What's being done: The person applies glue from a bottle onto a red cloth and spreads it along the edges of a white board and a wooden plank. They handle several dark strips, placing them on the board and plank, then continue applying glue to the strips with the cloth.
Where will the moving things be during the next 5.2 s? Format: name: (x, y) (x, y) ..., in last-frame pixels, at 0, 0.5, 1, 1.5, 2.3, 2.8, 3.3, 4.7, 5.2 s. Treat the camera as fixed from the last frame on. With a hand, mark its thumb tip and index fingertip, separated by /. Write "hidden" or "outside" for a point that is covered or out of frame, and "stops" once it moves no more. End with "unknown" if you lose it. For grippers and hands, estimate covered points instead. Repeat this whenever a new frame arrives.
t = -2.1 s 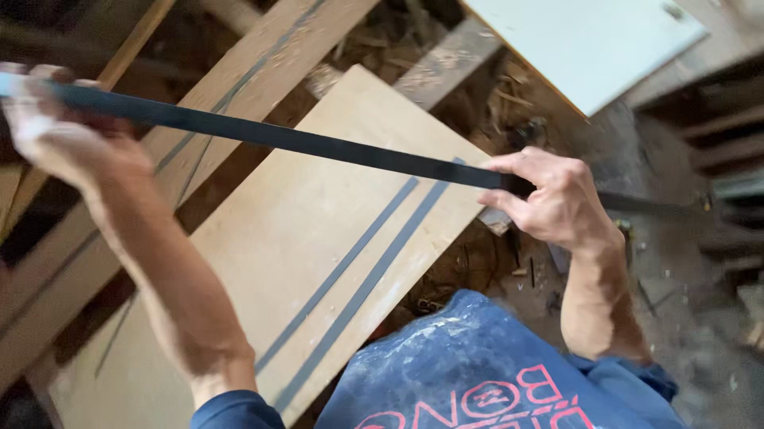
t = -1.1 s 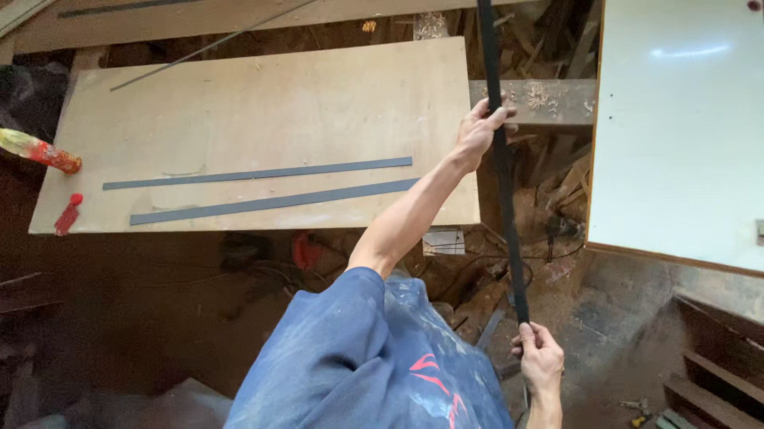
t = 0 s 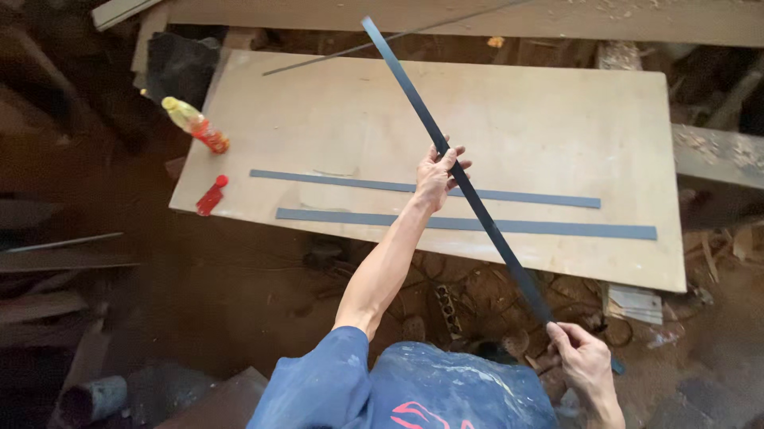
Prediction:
long dark edge strip: (472, 197) (482, 196) (586, 135) (455, 19) (412, 44) (413, 2) (485, 13) outside outside
thin dark edge strip: (400, 35) (400, 35) (400, 35) (400, 35) (386, 24) outside outside (483, 15) (483, 15)
left hand: (451, 150)/(446, 137) (419, 122)/(414, 120) (398, 62)/(373, 51) (345, 21)/(325, 25) (395, 87)/(393, 78) (382, 69)/(385, 69) (397, 75)/(387, 69) outside outside
right hand: (552, 327)/(548, 329) (595, 311)/(590, 312) (652, 141)/(654, 130) (496, 14)/(496, 4) (423, 49)/(424, 36) (437, 1)/outside (444, 1)/(446, 1) outside outside

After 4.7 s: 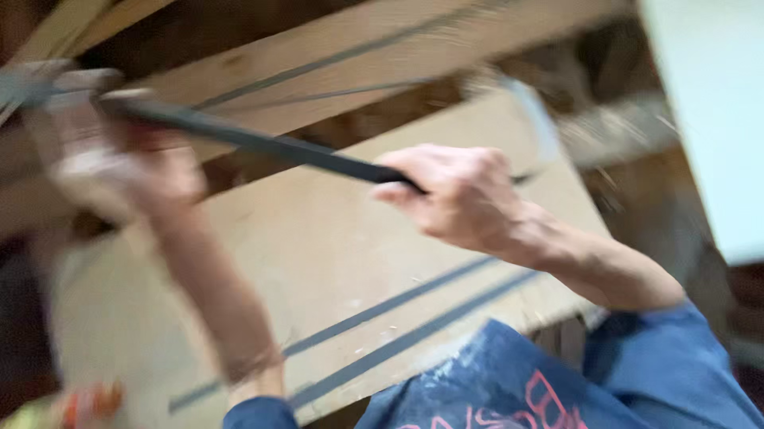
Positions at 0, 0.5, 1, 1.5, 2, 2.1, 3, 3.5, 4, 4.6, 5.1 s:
long dark edge strip: (322, 158) (753, 124) (763, 238) (693, 212) (663, 131) (655, 124) (644, 153) (642, 119) (644, 127) (692, 131) (733, 127)
left hand: (92, 111)/(104, 87) (555, 16)/(556, 1) outside (672, 162)/(664, 149) (641, 99)/(633, 93) (631, 91)/(621, 85) (595, 77)/(590, 76) (604, 76)/(597, 77) (623, 78)/(605, 81) (736, 246)/(738, 241) (742, 260)/(732, 247)
right hand: (381, 192)/(385, 167) outside outside/(761, 331) (731, 342)/(715, 346) (717, 264)/(703, 269) (718, 256)/(705, 261) (718, 268)/(713, 275) (713, 267)/(706, 269) (705, 271)/(699, 276) (730, 261)/(721, 264) outside/(761, 269)

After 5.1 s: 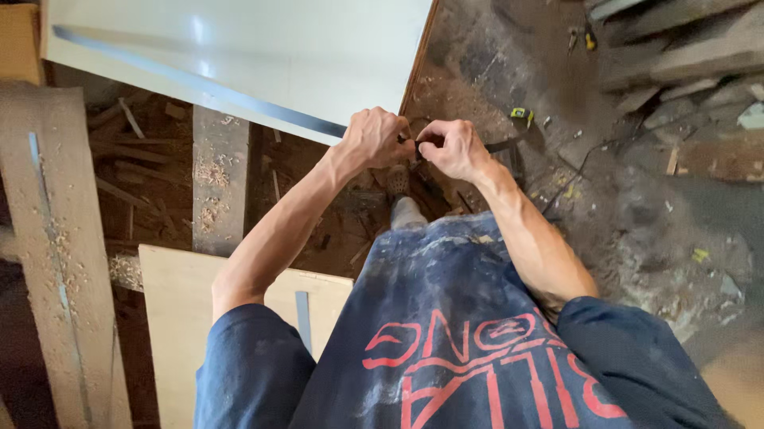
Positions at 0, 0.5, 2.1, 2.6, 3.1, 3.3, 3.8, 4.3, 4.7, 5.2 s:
long dark edge strip: (245, 101) (280, 101) outside outside outside outside (291, 380) (291, 329) (288, 343) (288, 343)
wide dark edge strip: (303, 319) (303, 319) (303, 319) (303, 319) (303, 319) (303, 319) (303, 319) (303, 319) (312, 418) (326, 428)
dark strip offcut: hidden hidden hidden (44, 334) (87, 367) (82, 399) hidden hidden hidden hidden
left hand: (407, 143)/(396, 133) (419, 142)/(410, 145) outside (268, 413)/(267, 414) (268, 361)/(265, 367) (291, 338)/(289, 341) (342, 333)/(315, 337) (451, 400)/(450, 401) outside outside
right hand: (425, 144)/(421, 140) (441, 151)/(439, 143) unknown

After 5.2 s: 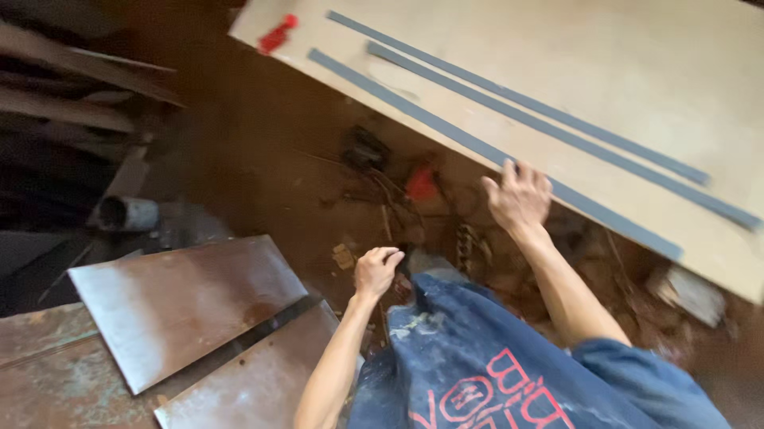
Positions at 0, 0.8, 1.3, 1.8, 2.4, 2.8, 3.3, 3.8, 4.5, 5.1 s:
wide dark edge strip: (483, 149) (392, 108) stops
left hand: (401, 252)/(397, 250) (304, 135)/(308, 136) (161, 96)/(174, 104) outside outside outside outside outside outside outside
right hand: (485, 182)/(510, 161) (337, 121)/(343, 119) (187, 104)/(189, 105) outside outside outside outside outside outside outside

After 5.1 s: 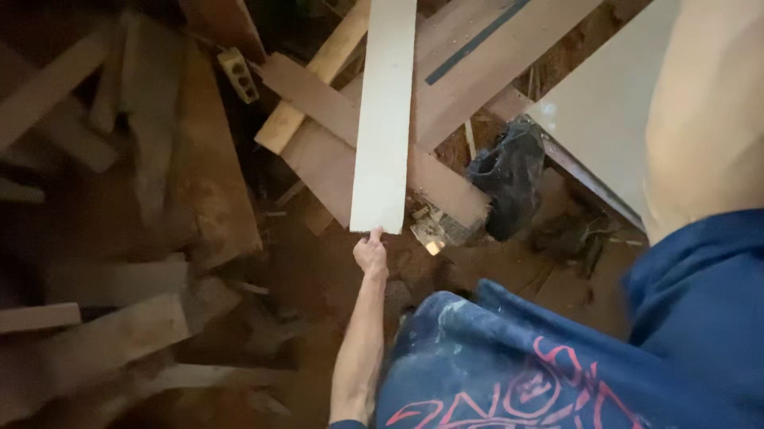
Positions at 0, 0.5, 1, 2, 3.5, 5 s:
thin dark edge strip: hidden hidden (444, 129) (447, 133) (439, 130) (458, 113)
wooden plank with one white face: (386, 101) (367, 117) (343, 137) (393, 146) (409, 125) outside
left hand: (377, 227)/(382, 239) (337, 243)/(340, 246) (315, 227)/(306, 218) (383, 240)/(375, 234) (372, 228)/(379, 221) outside/(723, 262)
right hand: outside (617, 105)/(592, 135) (430, 255)/(436, 255) (436, 255)/(439, 248) (410, 259)/(412, 255) outside

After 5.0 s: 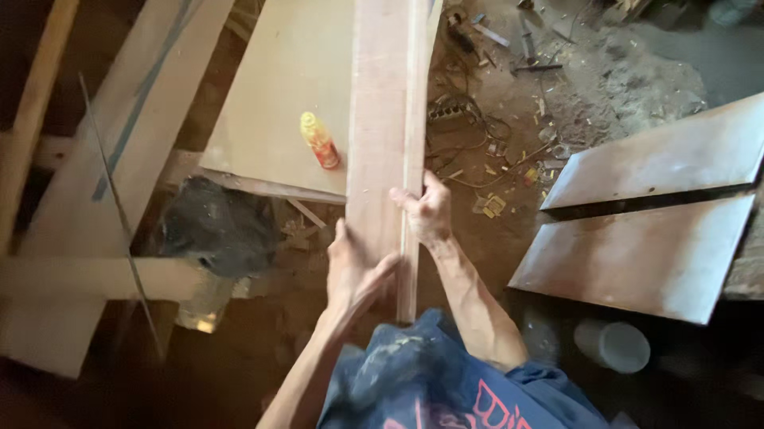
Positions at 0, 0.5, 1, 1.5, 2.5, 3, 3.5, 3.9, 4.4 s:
long dark edge strip: hidden (385, 21) (385, 21) (385, 21) (385, 21) (385, 21) (385, 67) (382, 58) (408, 63)
wide dark edge strip: (191, 181) (191, 181) outside outside outside outside stops
wooden plank with one white face: (388, 107) (478, 105) (469, 47) (446, 20) (430, 22) stops
left hand: (398, 255)/(338, 216) (412, 153)/(400, 146) (395, 138)/(386, 136) (398, 28)/(404, 34) (428, 135)/(432, 142) (413, 128)/(398, 130) (401, 34)/(390, 29) (391, 34)/(385, 36) (405, 66)/(396, 68)
right hand: (395, 192)/(400, 174) (479, 162)/(483, 160) (484, 93)/(484, 89) (452, 68)/(454, 68) (444, 7)/(454, 7) outside outside outside outside

